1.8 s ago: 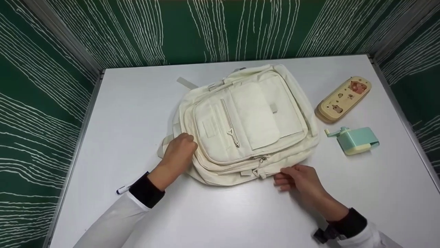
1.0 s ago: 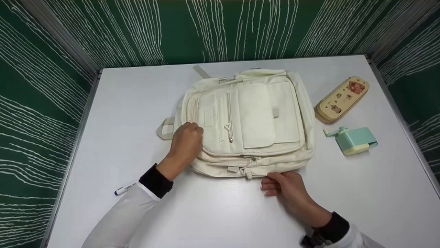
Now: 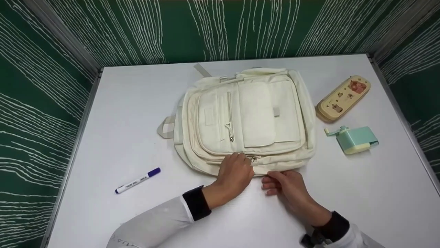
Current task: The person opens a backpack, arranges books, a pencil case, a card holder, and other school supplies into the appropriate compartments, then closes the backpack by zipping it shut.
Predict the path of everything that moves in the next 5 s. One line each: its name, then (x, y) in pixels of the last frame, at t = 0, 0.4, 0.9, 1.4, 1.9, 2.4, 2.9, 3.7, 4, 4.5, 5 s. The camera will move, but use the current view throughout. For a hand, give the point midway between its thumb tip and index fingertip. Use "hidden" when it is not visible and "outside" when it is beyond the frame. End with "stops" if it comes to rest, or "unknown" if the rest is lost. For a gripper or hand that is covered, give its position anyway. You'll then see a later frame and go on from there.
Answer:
left hand: (256, 166) (252, 165) (250, 163) (252, 163) (243, 165) (219, 164) (208, 163) (188, 137) (189, 148) (199, 165) (210, 177)
right hand: (275, 173) (275, 170) (269, 176) (270, 168) (274, 168) (281, 168) (288, 166) (293, 164) (297, 159) (303, 145) (307, 134)

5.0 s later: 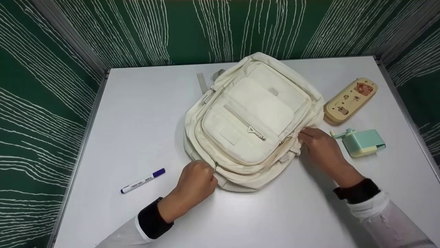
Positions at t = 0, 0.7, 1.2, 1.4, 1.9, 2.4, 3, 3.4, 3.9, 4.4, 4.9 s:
left hand: (214, 178) (238, 191) (255, 191) (260, 190) (263, 190) (266, 189) (241, 185) (217, 176) (212, 160) (211, 158) (215, 159)
right hand: (312, 136) (310, 125) (304, 122) (303, 118) (292, 145) (272, 182) (283, 181) (287, 182) stops

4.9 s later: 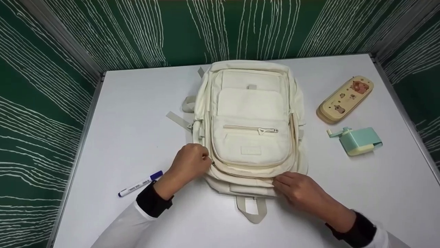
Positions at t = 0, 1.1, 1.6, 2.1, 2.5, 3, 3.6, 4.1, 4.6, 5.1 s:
left hand: (211, 160) (210, 165) (209, 159) (211, 156) (210, 157) (209, 158) (205, 134) (206, 117) (208, 112) (209, 124)
right hand: (284, 183) (261, 183) (261, 184) (260, 185) (259, 183) (258, 177) (262, 182) (262, 184) (263, 183) (265, 179)

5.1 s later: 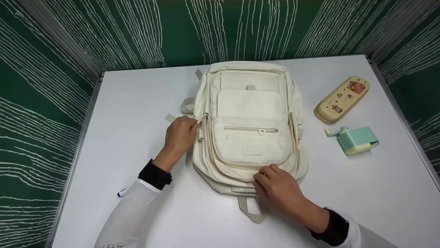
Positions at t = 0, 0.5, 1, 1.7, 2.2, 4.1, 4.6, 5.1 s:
mint green crank pencil sharpener: (356, 141) (356, 141) (356, 141) (356, 141) (356, 141) (257, 131) hidden hidden
left hand: (207, 123) (202, 145) (246, 165) (247, 143) (249, 123) (252, 119) (254, 127) (255, 134)
right hand: (263, 178) (266, 174) (273, 167) (304, 142) (351, 131) (266, 123) unknown

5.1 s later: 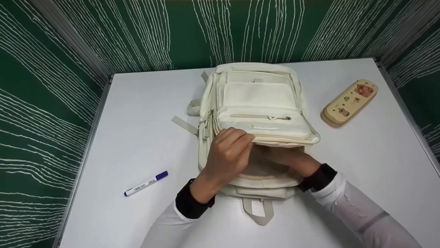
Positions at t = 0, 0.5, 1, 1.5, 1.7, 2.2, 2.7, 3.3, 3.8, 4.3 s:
yellow cartoon pencil case: (350, 103) (350, 103) (350, 103) (349, 100) (350, 100) (346, 100) (337, 109) (340, 122) (340, 149) (296, 160)
left hand: (261, 136) (257, 142) (257, 156) (254, 167) (253, 172) (253, 173) (255, 164) (257, 137) (256, 121) (257, 127)
right hand: (266, 141) (304, 140) (347, 111) (349, 103) (350, 103) (350, 111) (352, 123) (358, 139) (366, 161) (326, 165)

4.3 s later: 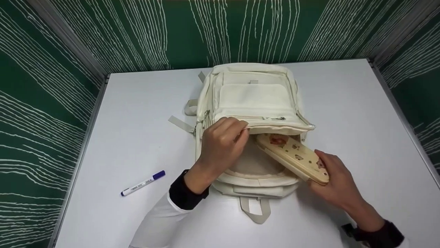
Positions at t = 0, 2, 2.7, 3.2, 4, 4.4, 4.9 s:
left hand: (254, 125) (254, 173) (255, 175) (232, 145) (217, 120) (214, 124) (214, 137)
right hand: (322, 163) (296, 130) (280, 174) (274, 176) stops

